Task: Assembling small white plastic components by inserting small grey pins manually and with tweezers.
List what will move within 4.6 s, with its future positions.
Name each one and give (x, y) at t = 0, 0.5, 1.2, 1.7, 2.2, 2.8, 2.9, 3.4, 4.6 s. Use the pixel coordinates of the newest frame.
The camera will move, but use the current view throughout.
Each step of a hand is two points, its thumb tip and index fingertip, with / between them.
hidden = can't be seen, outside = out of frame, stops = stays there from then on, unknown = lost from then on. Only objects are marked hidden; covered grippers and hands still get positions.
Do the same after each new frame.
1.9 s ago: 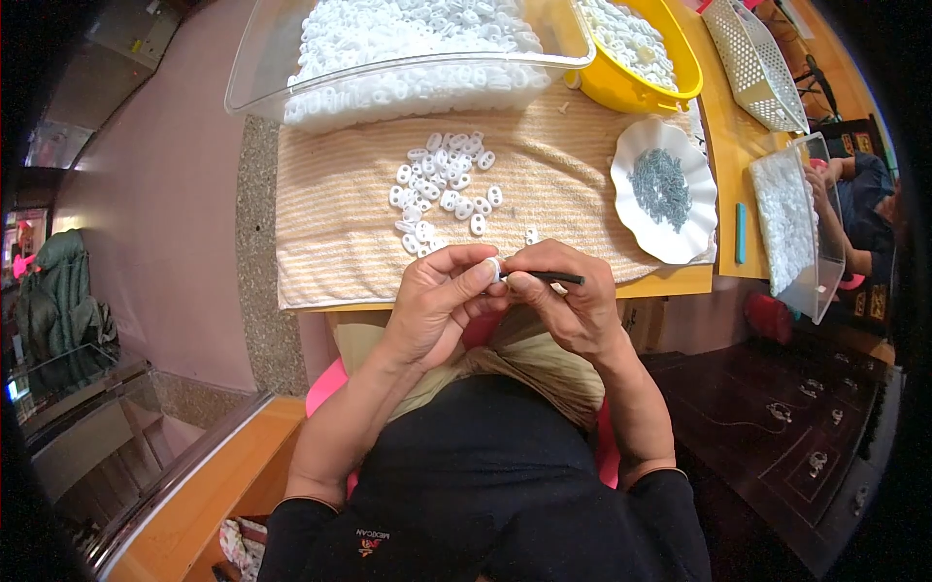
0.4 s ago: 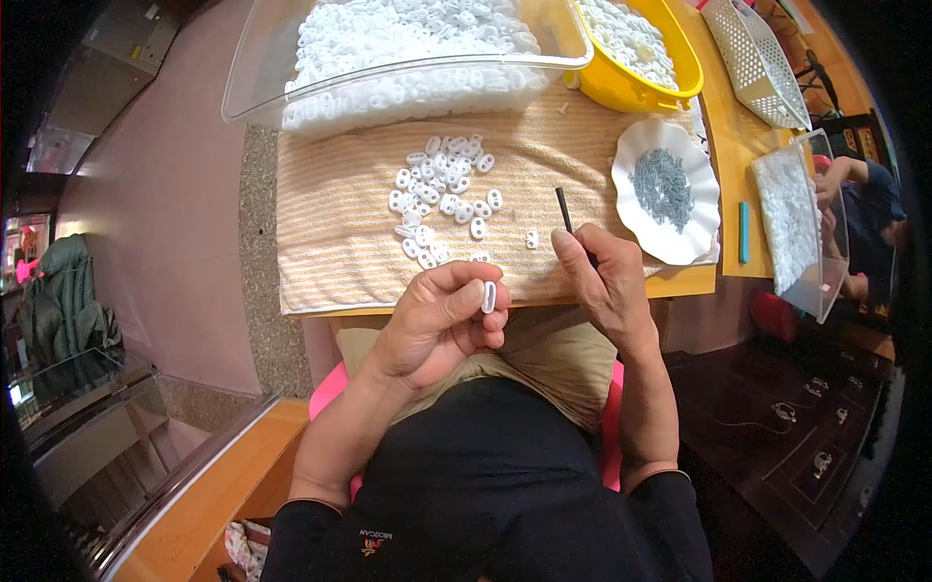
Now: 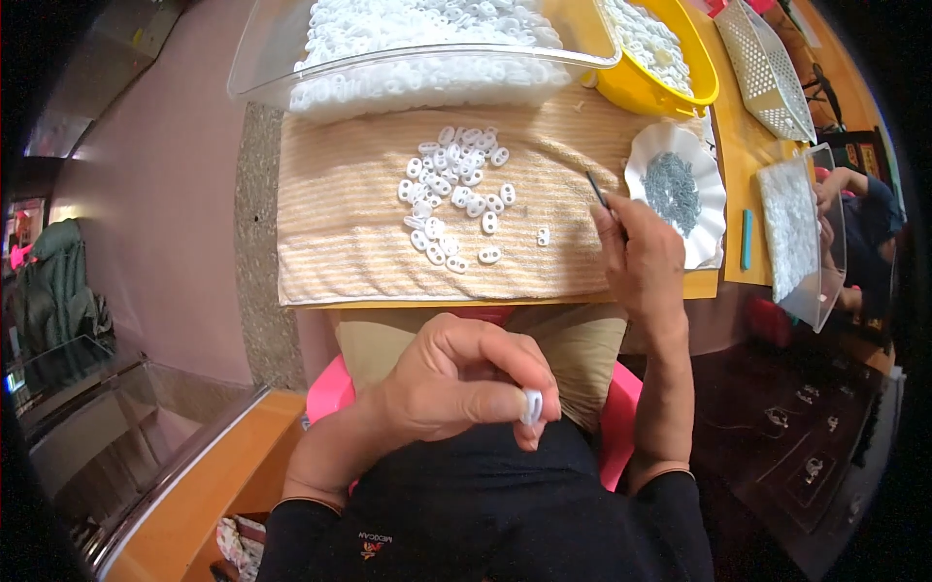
thin black tweezers: (604, 201) (605, 132) (625, 126) (617, 132) (609, 137) stops
white oval plastic shell: (532, 406) (501, 282) (488, 262) (488, 262) (496, 263) hidden hidden hidden hidden
small white plastic insert: (543, 236) (543, 236) (543, 236) (543, 236) (556, 243) (571, 252) (572, 249) (549, 267) (502, 254)
left hand: (512, 399)/(539, 382) (489, 282)/(503, 260) (478, 258)/(485, 241) (476, 257)/(485, 242) (491, 262)/(497, 247) (526, 272)/(528, 256) (533, 272)/(536, 256) (536, 268)/(534, 253) (492, 246)/(494, 246)
right hand: (604, 210)/(608, 208) (623, 150)/(627, 154) (619, 148)/(621, 148) (591, 158)/(599, 149) (554, 242)/(555, 231) (566, 258)/(563, 248) (570, 254)/(566, 242) (552, 276)/(548, 252) (543, 212)/(539, 203)

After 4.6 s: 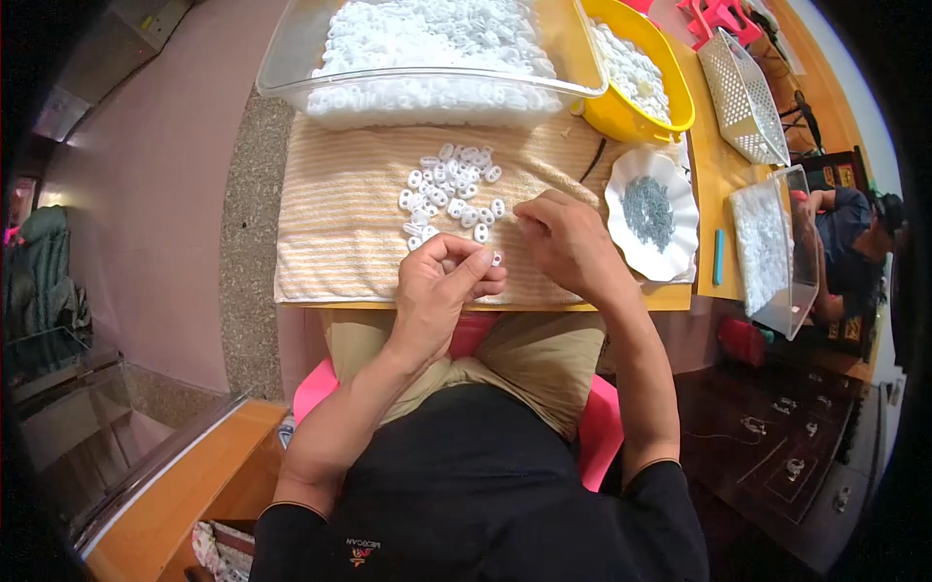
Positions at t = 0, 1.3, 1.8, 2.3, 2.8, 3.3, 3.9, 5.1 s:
left hand: (486, 253)/(487, 253) (497, 268)/(501, 255) (498, 267)/(504, 256) (499, 268)/(506, 257) (499, 269)/(505, 258) (497, 270)/(503, 258) (506, 272)/(513, 260) unknown
right hand: (532, 225)/(529, 217) (521, 266)/(517, 263) (521, 265)/(516, 261) (522, 266)/(519, 268) (519, 266)/(515, 269) (510, 266)/(507, 271) (523, 267)/(514, 271) (520, 275)/(518, 273)

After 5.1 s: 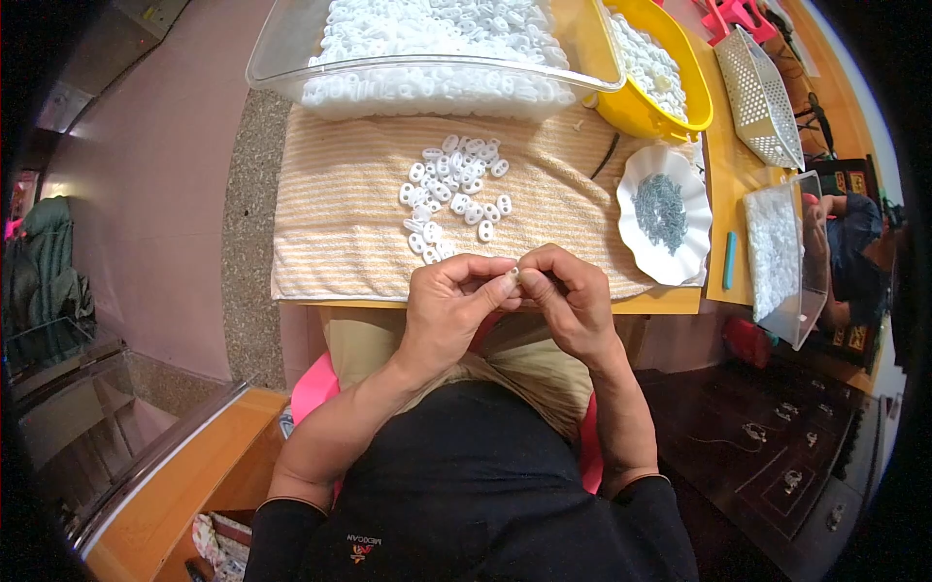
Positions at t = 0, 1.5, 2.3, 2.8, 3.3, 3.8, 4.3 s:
white oval plastic shell: hidden (568, 271) (564, 261) (561, 255) (560, 250) hidden hidden
right hand: (524, 277)/(523, 274) (584, 262)/(585, 248) (565, 265)/(564, 249) (563, 266)/(563, 245) (564, 259)/(569, 242) (565, 262)/(562, 244) (562, 268)/(553, 243)

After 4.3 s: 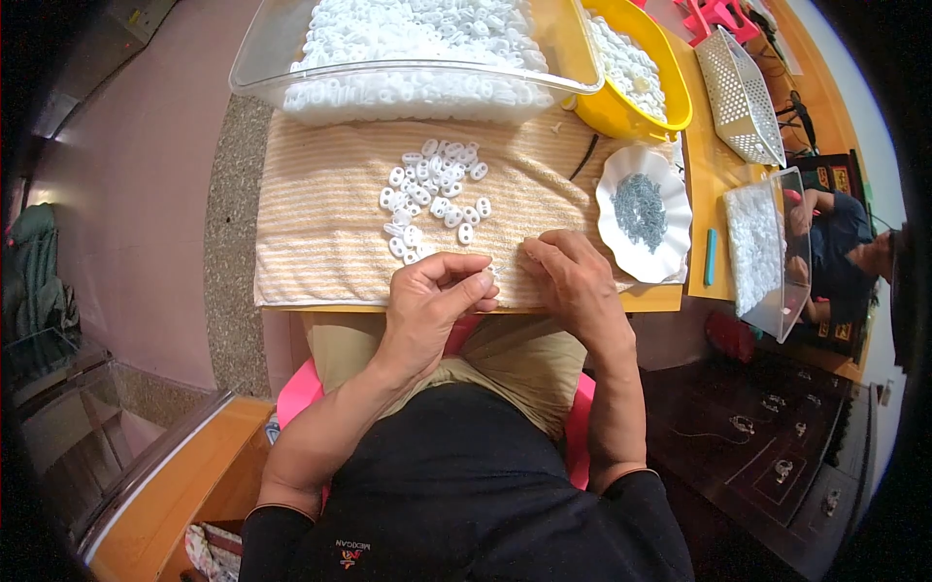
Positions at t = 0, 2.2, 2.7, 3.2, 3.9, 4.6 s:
right hand: (542, 268)/(533, 244) (518, 292)/(513, 260) (516, 291)/(511, 263) (514, 297)/(506, 268) stops

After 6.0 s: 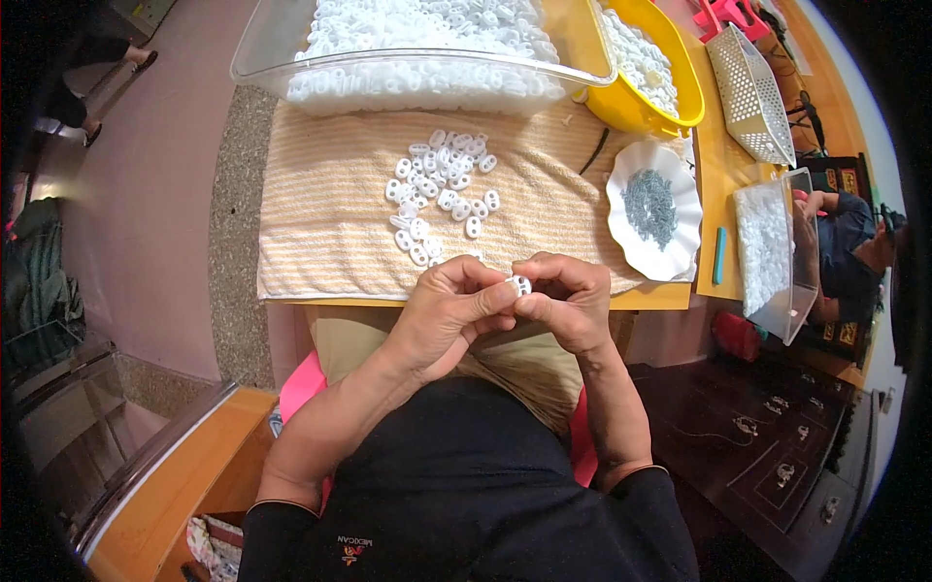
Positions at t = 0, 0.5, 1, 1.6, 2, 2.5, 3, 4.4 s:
white oval plastic shell: (521, 285) (520, 290) (518, 296) (517, 297) (516, 296) (683, 132) hidden hidden
left hand: (502, 285)/(502, 282) (506, 289)/(500, 287) (504, 296)/(498, 299) (505, 297)/(497, 299) (503, 298)/(493, 296) (498, 279)/(495, 281) (496, 271)/(492, 269) (491, 259)/(484, 264)
right hand: (517, 303)/(517, 270) (514, 313)/(514, 274) (509, 322)/(511, 282) (510, 321)/(511, 282) (508, 321)/(510, 283) (676, 144)/(686, 132) (532, 189)/(532, 173) (495, 188)/(499, 172)

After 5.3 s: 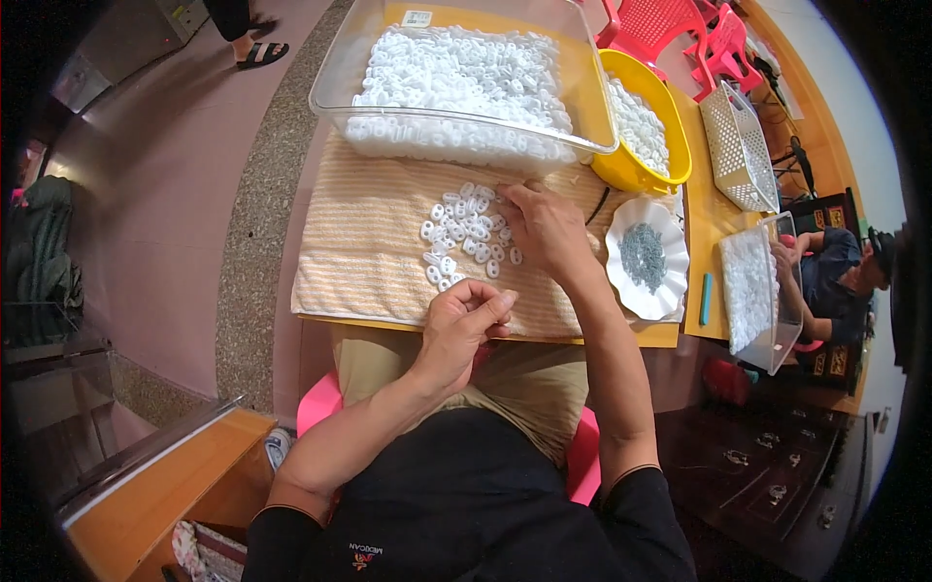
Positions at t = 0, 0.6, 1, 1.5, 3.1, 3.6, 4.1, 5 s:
left hand: (508, 295)/(500, 299) (501, 287)/(498, 290) (503, 293)/(502, 290) (517, 309)/(521, 299) (520, 318)/(521, 307) unknown
right hand: (511, 209)/(509, 196) (516, 244)/(513, 236) (520, 295)/(509, 289) (551, 302)/(553, 291) (610, 296)/(630, 275) (612, 297)/(631, 279) (614, 297)/(630, 281) (622, 307)/(623, 301)

